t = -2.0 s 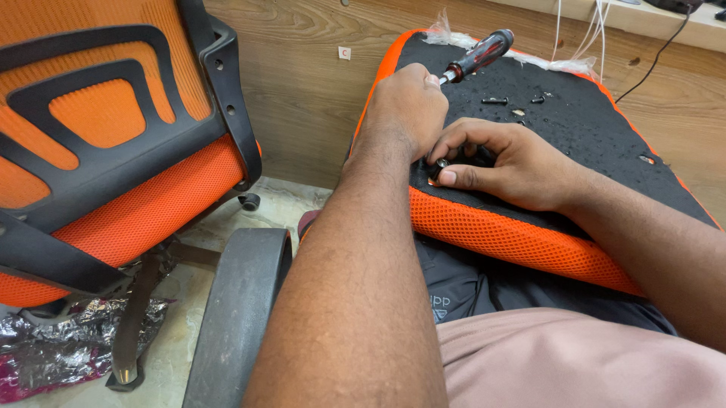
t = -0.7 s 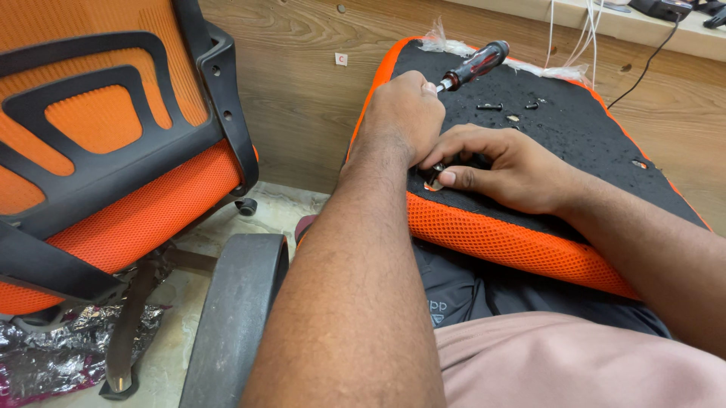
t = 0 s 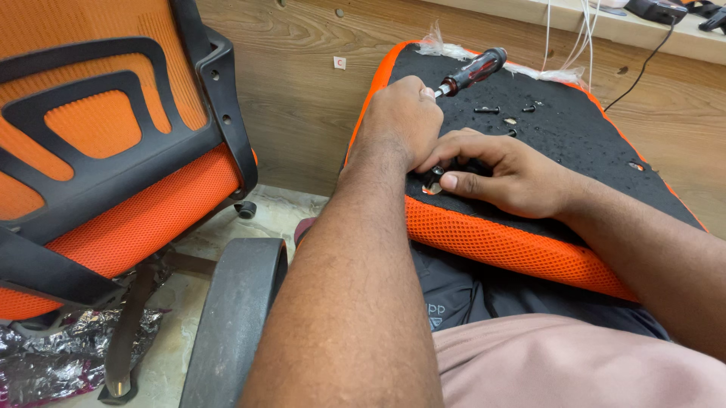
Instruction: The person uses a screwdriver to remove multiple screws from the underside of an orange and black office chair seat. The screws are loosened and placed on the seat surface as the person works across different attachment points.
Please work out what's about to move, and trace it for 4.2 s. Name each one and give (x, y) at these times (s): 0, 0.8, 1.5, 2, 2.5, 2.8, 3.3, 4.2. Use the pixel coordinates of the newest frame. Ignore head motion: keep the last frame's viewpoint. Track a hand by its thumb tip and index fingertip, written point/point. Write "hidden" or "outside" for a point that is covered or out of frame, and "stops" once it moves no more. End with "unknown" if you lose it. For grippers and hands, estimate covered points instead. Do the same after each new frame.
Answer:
long black screw: (433, 176) (433, 174) (436, 168) (438, 169) (436, 169) (436, 168) (441, 169) (486, 116)
right hand: (442, 186)/(422, 174) (441, 181)/(427, 171) (433, 187)/(435, 173) (434, 186)/(430, 181) (436, 188)/(423, 171) (433, 186)/(427, 181) (435, 184)/(429, 182) (485, 127)/(474, 123)

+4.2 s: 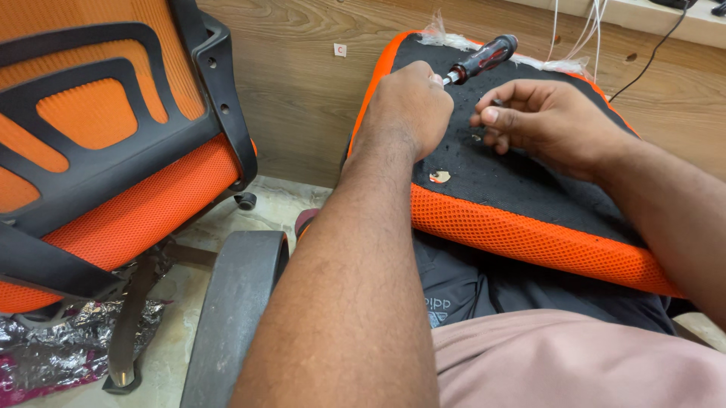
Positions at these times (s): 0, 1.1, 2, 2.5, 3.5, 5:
red and black screwdriver: (458, 75) (607, 64) (653, 94) (677, 91) (675, 82) (653, 67)
orange and black chair seat: (510, 153) (510, 122) (492, 124) (483, 127) stops
long black screw: (492, 107) hidden hidden (521, 147) stops
left hand: (432, 78)/(432, 85) (592, 86)/(579, 68) (560, 137)/(550, 110) (607, 138)/(604, 125) (606, 146)/(605, 149) (609, 118)/(607, 119)
right hand: (492, 117)/(481, 114) (623, 45)/(592, 60) (656, 74)/(639, 88) (686, 66)/(677, 71) (689, 66)/(688, 60) (668, 59)/(647, 64)

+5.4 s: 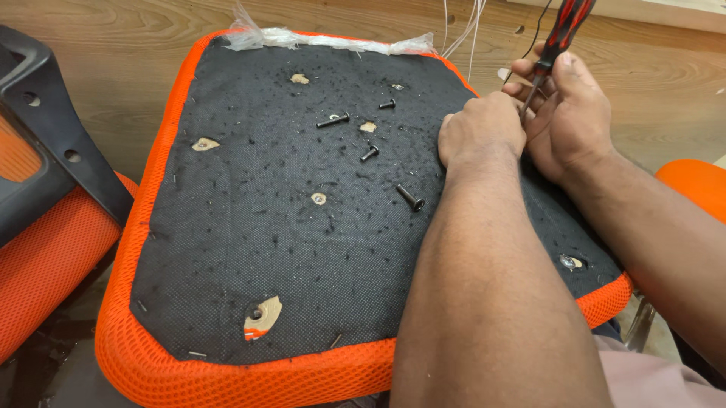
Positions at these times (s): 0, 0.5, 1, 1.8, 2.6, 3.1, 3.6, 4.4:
red and black screwdriver: (543, 67) (552, 65) (543, 67) (541, 66) (552, 66) (558, 74) (559, 74) (552, 70)
left hand: (510, 116)/(509, 120) (510, 124)/(506, 124) (514, 131)/(514, 122) (523, 124)/(521, 117) (508, 126)/(506, 125) (508, 122)/(506, 118) (514, 114)/(506, 120) (514, 116)/(510, 120)
right hand: (571, 55)/(541, 52) (572, 53)/(554, 55) (569, 59)/(535, 56) (558, 62)/(534, 62) (568, 59)/(546, 64) (544, 80)/(541, 80) (532, 97)/(543, 99) (531, 102)/(536, 98)

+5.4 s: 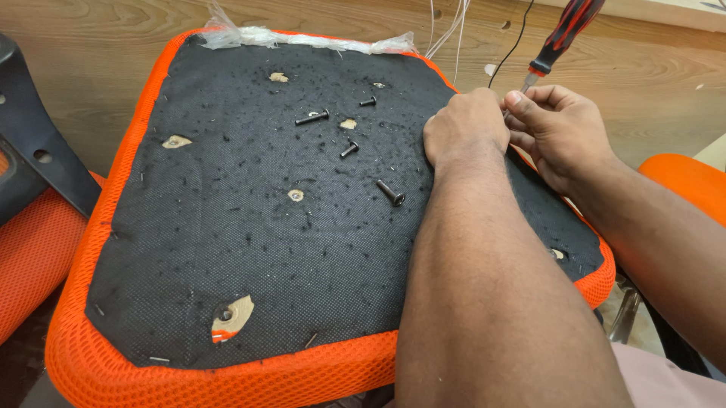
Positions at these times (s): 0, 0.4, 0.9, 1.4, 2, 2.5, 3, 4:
red and black screwdriver: (539, 68) (526, 65) (538, 66) (538, 67) (545, 67) (571, 63) (573, 68) (549, 72)
left hand: (498, 108)/(495, 120) (495, 118)/(488, 117) (504, 129)/(490, 115) (501, 117)/(491, 113) (493, 126)/(491, 119) (501, 130)/(502, 127) (498, 132)/(498, 127) (503, 118)/(499, 126)
right hand: (517, 95)/(517, 97) (507, 99)/(501, 101) (518, 90)/(514, 93) (517, 97)/(513, 100) (526, 94)/(509, 94) (546, 85)/(536, 86) (546, 89)/(536, 91) (525, 98)/(515, 99)

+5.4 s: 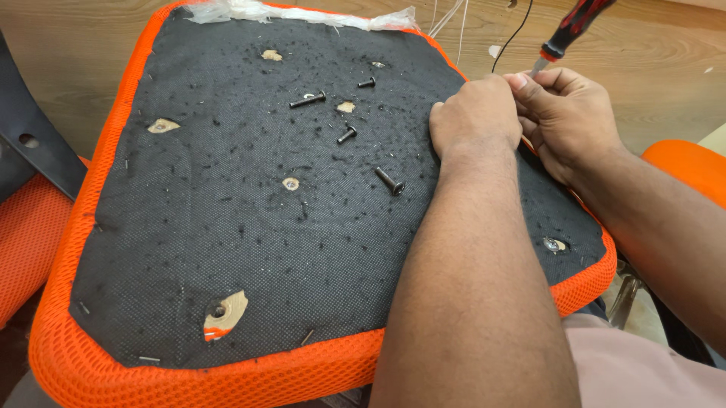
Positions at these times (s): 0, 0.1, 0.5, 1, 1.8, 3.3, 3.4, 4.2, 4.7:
red and black screwdriver: (550, 52) (544, 52) (547, 46) (548, 46) (555, 50) (537, 41) (540, 42) stops
left hand: (502, 102)/(495, 105) (499, 97)/(494, 102) (502, 90)/(495, 100) (505, 96)/(499, 101) (508, 95)/(500, 98) (508, 92)/(492, 85) (513, 101)/(496, 88) (507, 96)/(510, 92) (510, 100)/(512, 88)
right hand: (522, 79)/(523, 81) (515, 75)/(509, 77) (523, 75)/(506, 76) (518, 78)/(523, 79) (520, 76)/(514, 64) (520, 74)/(501, 72) (522, 73)/(504, 70) (525, 72)/(503, 68) (521, 71)/(498, 66)

